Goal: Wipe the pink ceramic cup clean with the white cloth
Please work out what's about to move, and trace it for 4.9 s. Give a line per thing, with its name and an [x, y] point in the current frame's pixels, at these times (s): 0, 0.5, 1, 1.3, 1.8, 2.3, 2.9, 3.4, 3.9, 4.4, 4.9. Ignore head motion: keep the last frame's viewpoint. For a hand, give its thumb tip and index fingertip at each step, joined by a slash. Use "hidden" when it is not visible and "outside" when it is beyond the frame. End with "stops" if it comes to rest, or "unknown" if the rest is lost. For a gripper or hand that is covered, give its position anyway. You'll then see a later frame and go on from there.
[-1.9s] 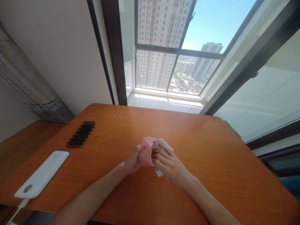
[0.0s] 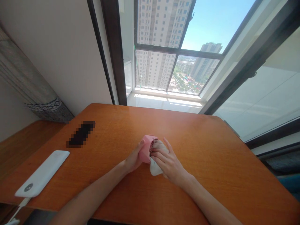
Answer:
pink ceramic cup: [147, 149] [152, 149] [149, 148] [150, 146] [150, 149] [149, 150] [153, 148] [153, 151] [151, 150] [154, 149] [152, 151]
white cloth: [157, 159] [162, 161] [159, 160] [160, 160] [159, 160] [158, 158] [163, 164] [165, 160] [161, 163] [164, 164] [161, 162]
left hand: [143, 139]/[154, 137] [142, 151]/[149, 133] [151, 155]/[148, 134] [139, 145]/[153, 135] [154, 165]/[150, 137] [146, 143]/[156, 141] [141, 150]/[154, 136] [156, 170]/[153, 136] [150, 151]/[154, 137] [145, 162]/[153, 135] [156, 165]/[151, 135]
right hand: [157, 163]/[148, 162] [156, 160]/[153, 163] [154, 159]/[149, 164] [158, 161]/[153, 161] [154, 159]/[150, 162] [157, 165]/[151, 164] [157, 164]/[156, 164] [158, 155]/[158, 163] [154, 167]/[151, 165] [158, 161]/[157, 164] [161, 152]/[155, 161]

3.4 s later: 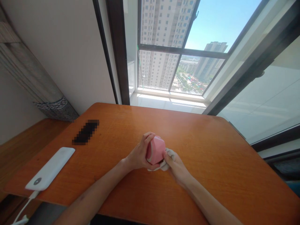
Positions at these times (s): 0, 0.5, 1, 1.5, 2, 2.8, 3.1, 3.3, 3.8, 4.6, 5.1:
white cloth: [167, 159] [164, 163] [167, 163] [164, 162] [163, 159] [164, 157] [163, 157] [163, 163] [168, 163] [158, 156] [163, 152]
left hand: [159, 169]/[155, 136] [153, 150]/[156, 137] [148, 161]/[155, 135] [158, 164]/[154, 135] [146, 145]/[159, 141] [143, 141]/[160, 141] unknown
right hand: [161, 154]/[161, 163] [157, 166]/[154, 164] [161, 160]/[160, 164] [163, 151]/[157, 160] [161, 163]/[153, 163] [161, 164]/[155, 165] [157, 165]/[152, 165] [159, 158]/[158, 169] [167, 145]/[162, 148] [163, 180]/[149, 153] [161, 158]/[161, 137]

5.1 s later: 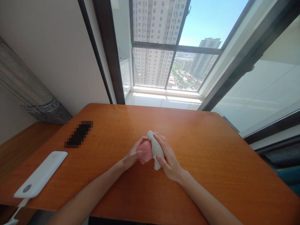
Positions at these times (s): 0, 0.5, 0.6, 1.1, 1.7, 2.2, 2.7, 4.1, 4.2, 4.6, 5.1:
pink ceramic cup: [146, 152] [153, 153] [153, 155] [148, 145] [147, 144] [145, 143] [148, 148] [141, 147] [142, 146] [149, 146] [145, 144]
white cloth: [156, 150] [156, 144] [155, 144] [158, 140] [151, 147] [155, 141] [152, 142] [146, 148] [149, 149] [159, 153] [152, 150]
left hand: [146, 152]/[151, 141] [153, 158]/[155, 145] [149, 153]/[152, 144] [143, 147]/[146, 136] [147, 152]/[150, 143] [145, 143]/[143, 139] [151, 152]/[149, 140] [144, 146]/[145, 144] [144, 146]/[145, 142] [144, 144]/[146, 134] [146, 141]/[146, 138]
right hand: [154, 156]/[154, 135] [163, 150]/[154, 138] [162, 150]/[153, 136] [153, 144]/[157, 132] [159, 151]/[150, 137] [149, 146]/[154, 131] [158, 146]/[154, 133] [143, 153]/[143, 135] [151, 144]/[145, 135] [165, 140]/[155, 141] [157, 146]/[150, 137]

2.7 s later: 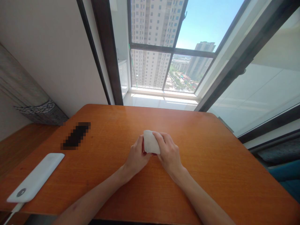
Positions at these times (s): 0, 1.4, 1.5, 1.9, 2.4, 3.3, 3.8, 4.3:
pink ceramic cup: [147, 149] [140, 147] [141, 146] [148, 146] [144, 144] [144, 147] [146, 145] [144, 146]
white cloth: [151, 142] [146, 148] [148, 149] [158, 153] [152, 150] [150, 152] [157, 150] [149, 152]
left hand: [150, 152]/[148, 141] [143, 147]/[144, 144] [143, 146]/[144, 142] [143, 144]/[144, 134] [145, 141]/[145, 138] [146, 145]/[148, 139] [146, 144]/[144, 134] [148, 147]/[147, 140]
right hand: [157, 147]/[153, 133] [142, 153]/[142, 135] [150, 144]/[144, 136] [163, 140]/[154, 141] [157, 146]/[149, 137] [155, 148]/[149, 141] [161, 145]/[153, 141] [152, 146]/[150, 144]

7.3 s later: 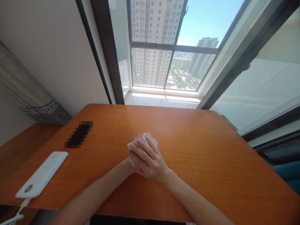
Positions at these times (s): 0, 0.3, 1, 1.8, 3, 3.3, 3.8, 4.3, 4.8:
pink ceramic cup: [140, 139] [136, 143] [142, 151] [117, 125] [146, 138] [146, 138] [139, 131] [106, 122] [106, 122]
white cloth: [142, 149] [140, 160] [147, 147] [158, 142] [157, 165] stops
left hand: [146, 152]/[139, 143] [154, 158]/[149, 142] [142, 140]/[148, 136] [115, 127]/[114, 121] [132, 130]/[134, 131] [130, 132]/[135, 129] [136, 137]/[139, 137] [108, 126]/[110, 125] [140, 139]/[145, 132]
right hand: [136, 163]/[126, 157] [140, 172]/[133, 159] [150, 148]/[147, 135] [161, 139]/[157, 132] [165, 152]/[157, 142] [171, 140]/[168, 133] stops

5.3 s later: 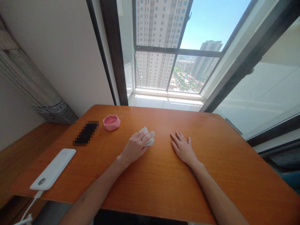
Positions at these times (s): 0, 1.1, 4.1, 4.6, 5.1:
white cloth: [147, 137] [107, 131] stops
left hand: [149, 144]/[152, 138] [138, 139]/[139, 131] [105, 113]/[112, 106] [116, 126]/[115, 123] [117, 125]/[118, 126]

